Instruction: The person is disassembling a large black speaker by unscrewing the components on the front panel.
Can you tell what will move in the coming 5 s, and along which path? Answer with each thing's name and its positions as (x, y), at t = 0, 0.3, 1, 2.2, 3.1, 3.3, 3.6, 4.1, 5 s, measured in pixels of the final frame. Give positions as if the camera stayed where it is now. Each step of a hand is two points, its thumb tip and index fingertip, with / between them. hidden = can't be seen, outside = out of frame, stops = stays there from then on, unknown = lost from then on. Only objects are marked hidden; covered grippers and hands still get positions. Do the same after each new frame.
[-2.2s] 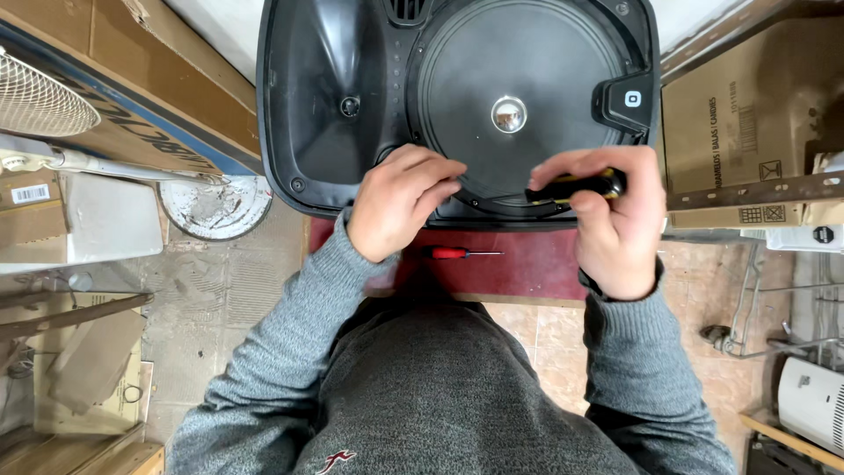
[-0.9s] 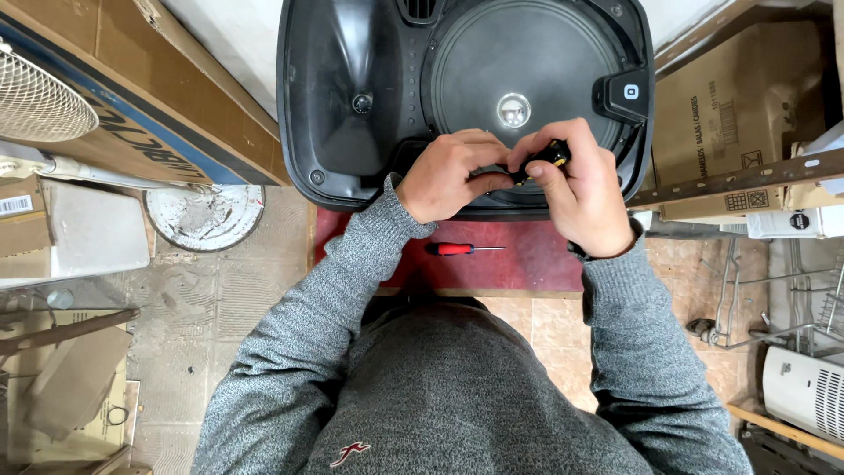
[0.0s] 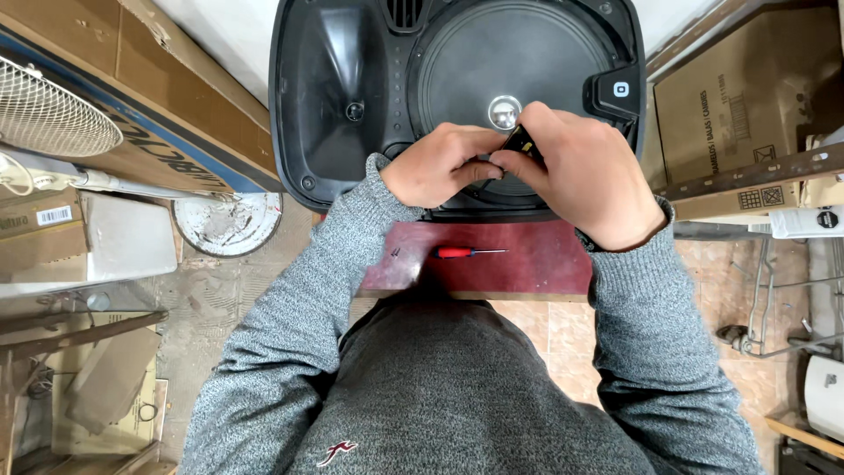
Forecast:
black and yellow screwdriver: (516, 142) (517, 152) (506, 166) (495, 166) (489, 173) (491, 183) (483, 189) (497, 178) (496, 174)
left hand: (508, 169)/(500, 165) (505, 176)/(503, 171) (510, 189)/(498, 168) (512, 196)/(495, 173) (487, 182)/(492, 180) (473, 186)/(494, 178) (503, 200)/(480, 186) (503, 187)/(506, 180) (506, 184)/(505, 180)
right hand: (506, 153)/(543, 148) (501, 160)/(540, 154) (496, 174)/(533, 163) (492, 177)/(526, 177) (456, 188)/(528, 190) (461, 177)/(528, 202) (499, 195)/(517, 191) (486, 193)/(533, 187) (476, 184)/(533, 179)

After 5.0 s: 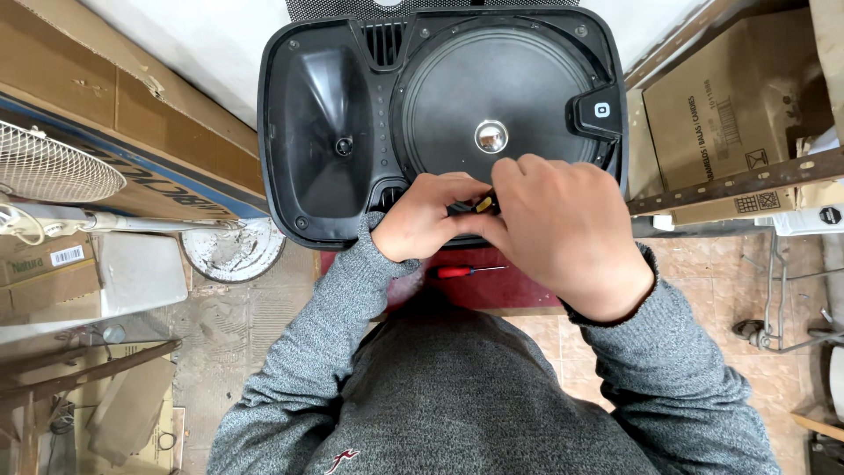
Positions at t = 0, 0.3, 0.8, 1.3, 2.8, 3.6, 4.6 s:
right hand: (463, 216)/(518, 208) (475, 200)/(515, 209) (476, 210)/(502, 206) (477, 201)/(513, 209) (473, 215)/(523, 209) (495, 209)/(513, 212) (497, 209)/(500, 213)

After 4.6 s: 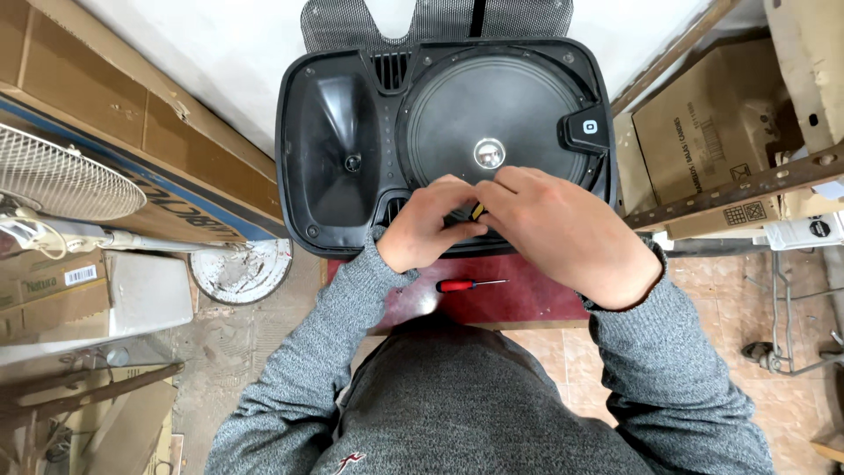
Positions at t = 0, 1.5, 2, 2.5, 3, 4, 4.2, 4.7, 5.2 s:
right hand: (493, 213)/(496, 216) (473, 213)/(520, 221) (482, 223)/(497, 218) (472, 221)/(496, 219) (484, 230)/(496, 216) (478, 216)/(499, 205) (472, 214)/(498, 213) (481, 221)/(481, 218) (484, 217)/(477, 214)

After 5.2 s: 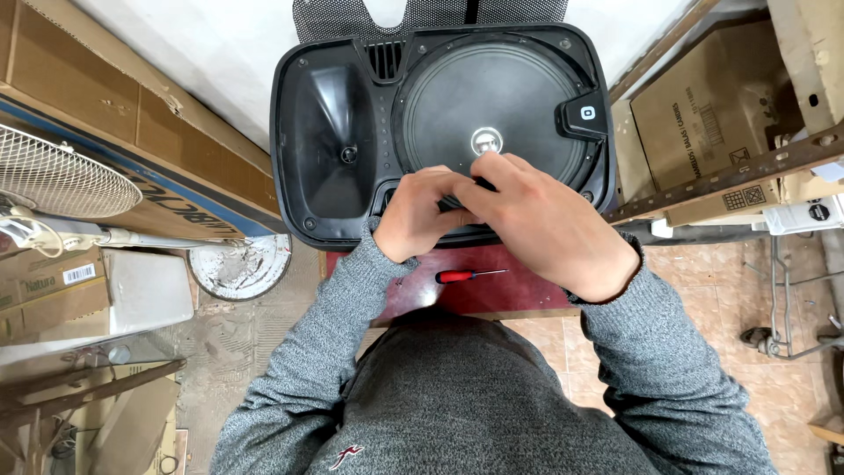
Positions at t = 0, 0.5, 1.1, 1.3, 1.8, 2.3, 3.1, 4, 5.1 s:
black and yellow screwdriver: (462, 199) (469, 197) (472, 195) (465, 199) (461, 201) (457, 199) (459, 197) (522, 191) (607, 261)
left hand: (481, 214)/(478, 208) (492, 218)/(480, 196) (483, 212)/(479, 200) (485, 214)/(476, 200) (482, 212)/(480, 208) (490, 216)/(480, 196) (484, 215)/(480, 195) (471, 215)/(462, 215) (425, 266)/(428, 267)
right hand: (484, 205)/(476, 202) (471, 196)/(506, 197) (473, 203)/(492, 194) (473, 192)/(507, 199) (490, 208)/(484, 220) (461, 208)/(480, 198) (484, 196)/(455, 179) (551, 191)/(524, 172) (635, 278)/(623, 243)

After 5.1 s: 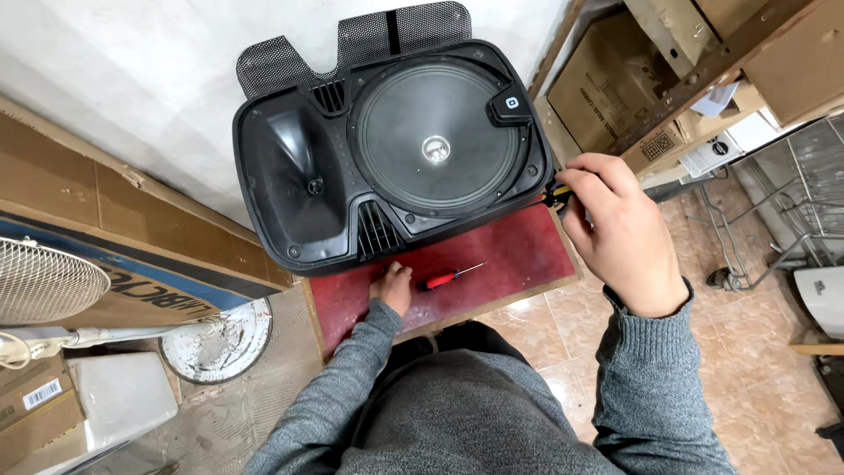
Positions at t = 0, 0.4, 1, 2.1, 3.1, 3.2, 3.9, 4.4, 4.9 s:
black and yellow screwdriver: (555, 194) (547, 170) (540, 150) (507, 147) (516, 143) (517, 142) (509, 151) (516, 148) (507, 154)
left hand: (404, 279)/(408, 279) (405, 278)/(405, 280) (436, 309)/(433, 296) (506, 169)/(507, 153) (513, 167)/(509, 163) (510, 169)/(509, 163) (520, 169)/(514, 157) (520, 164)/(513, 152) (518, 180)/(497, 160)
right hand: (581, 201)/(562, 174) (563, 170)/(544, 148) (555, 147)/(539, 132) (500, 163)/(525, 128) (503, 158)/(544, 138) (500, 157)/(553, 138) (511, 160)/(531, 143) (514, 166)/(542, 140) (511, 161)/(534, 149)

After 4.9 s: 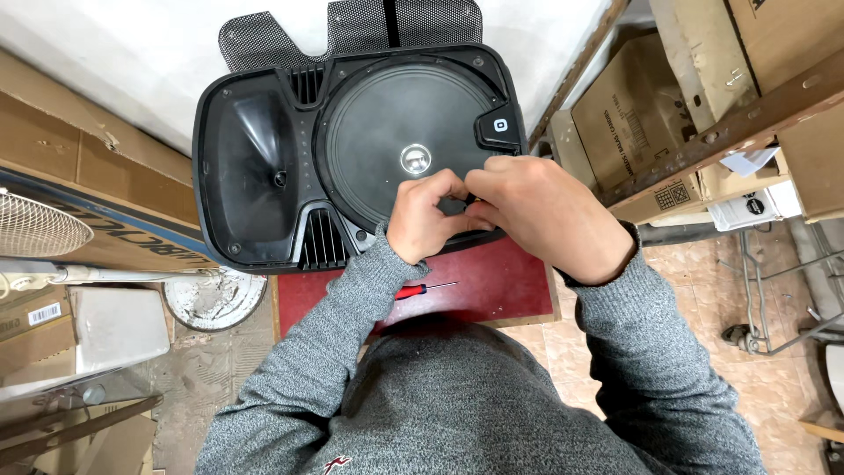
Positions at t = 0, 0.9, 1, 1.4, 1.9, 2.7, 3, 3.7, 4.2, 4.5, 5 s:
left hand: (485, 223)/(465, 197) (472, 212)/(473, 208) (474, 215)/(474, 207) (474, 210)/(469, 205) (477, 212)/(474, 208) (477, 213)/(466, 200) (470, 208)/(457, 200) (481, 220)/(469, 213) (470, 202)/(472, 199) (472, 217)/(487, 194) (482, 213)/(472, 198)
right hand: (467, 209)/(492, 202) (455, 190)/(495, 201) (456, 192)/(492, 201) (470, 209)/(477, 193) (470, 196)/(492, 200) (464, 205)/(477, 199) (469, 218)/(488, 199) (467, 215)/(477, 204) (463, 213)/(495, 201) (469, 193)/(502, 202) (480, 210)/(495, 202)

